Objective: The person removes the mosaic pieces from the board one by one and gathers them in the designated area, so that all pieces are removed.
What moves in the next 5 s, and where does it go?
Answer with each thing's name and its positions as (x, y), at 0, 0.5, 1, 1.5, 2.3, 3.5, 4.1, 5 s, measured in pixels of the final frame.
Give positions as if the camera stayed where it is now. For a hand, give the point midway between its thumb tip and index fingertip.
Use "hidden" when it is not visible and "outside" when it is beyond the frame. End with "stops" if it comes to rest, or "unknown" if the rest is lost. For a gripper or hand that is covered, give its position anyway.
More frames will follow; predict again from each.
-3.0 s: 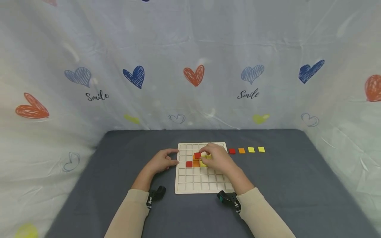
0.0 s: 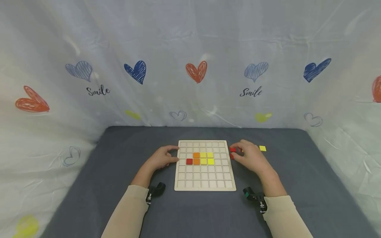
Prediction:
orange square tile: (196, 155) (196, 155) (196, 155) (196, 155) (196, 154) (218, 147) (235, 146) (244, 156)
right hand: (231, 152) (219, 150) (205, 154) (197, 155) (196, 155) (219, 147) (236, 146) (246, 156)

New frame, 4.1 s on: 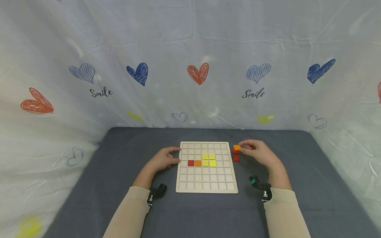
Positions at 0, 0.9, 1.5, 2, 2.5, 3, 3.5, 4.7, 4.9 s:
orange square tile: (237, 147) (246, 157) stops
pale yellow square tile: (205, 157) (205, 157) (205, 157) (205, 157) (205, 157) (205, 157) (204, 156) (216, 143) (224, 140)
right hand: (238, 148) (248, 158) (248, 154) (237, 147) (216, 149) (204, 157) (205, 157) (218, 144) (226, 140)

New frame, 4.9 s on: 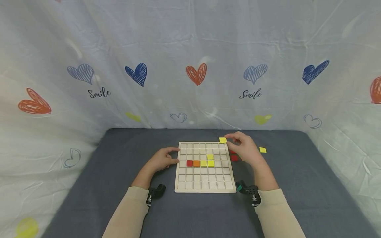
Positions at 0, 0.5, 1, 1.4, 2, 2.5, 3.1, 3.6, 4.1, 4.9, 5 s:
pale yellow square tile: (223, 140) (241, 140) (253, 148) (255, 156) stops
bright yellow square tile: (210, 157) (210, 157) (210, 157) (210, 157) (210, 157) (210, 157) (210, 157) (210, 157) (210, 157) (220, 147) (223, 145)
right hand: (224, 140) (243, 141) (255, 148) (257, 156) (255, 156) (244, 148) (221, 151) (212, 158) (210, 156) (221, 147) (225, 146)

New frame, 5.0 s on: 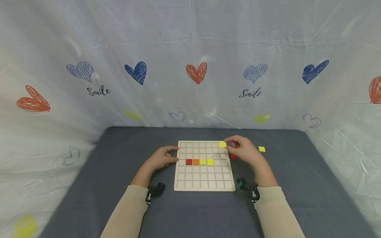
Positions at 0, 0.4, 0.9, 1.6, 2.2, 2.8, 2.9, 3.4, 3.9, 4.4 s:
bright yellow square tile: (223, 144) (235, 142) (251, 142) (265, 153) (264, 157) stops
right hand: (224, 145) (236, 143) (252, 143) (267, 153) (267, 156) (252, 143) (249, 141) (231, 141) (213, 146) (195, 156)

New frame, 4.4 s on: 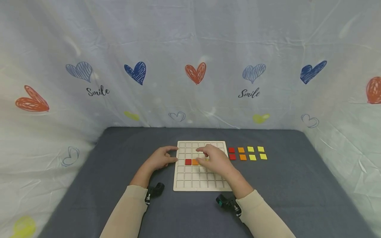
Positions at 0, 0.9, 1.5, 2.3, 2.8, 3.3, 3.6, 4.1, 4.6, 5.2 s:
red square tile: (188, 162) (188, 162) (189, 159) (211, 143) (225, 143) (235, 154) (236, 161) (234, 164) stops
right hand: (195, 156) (189, 162) (190, 160) (212, 145) (226, 145) (236, 155) (236, 162) (236, 164) (233, 154) (213, 154)

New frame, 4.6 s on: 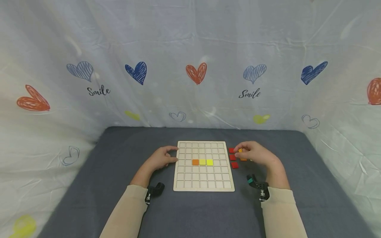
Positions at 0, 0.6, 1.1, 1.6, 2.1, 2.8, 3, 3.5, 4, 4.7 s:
orange square tile: (195, 162) (195, 162) (195, 162) (195, 162) (195, 162) (195, 159) (197, 156) (210, 149) (228, 146) (245, 157)
right hand: (234, 154) (213, 154) (199, 161) (196, 163) (196, 162) (195, 159) (197, 157) (210, 150) (228, 148) (246, 158)

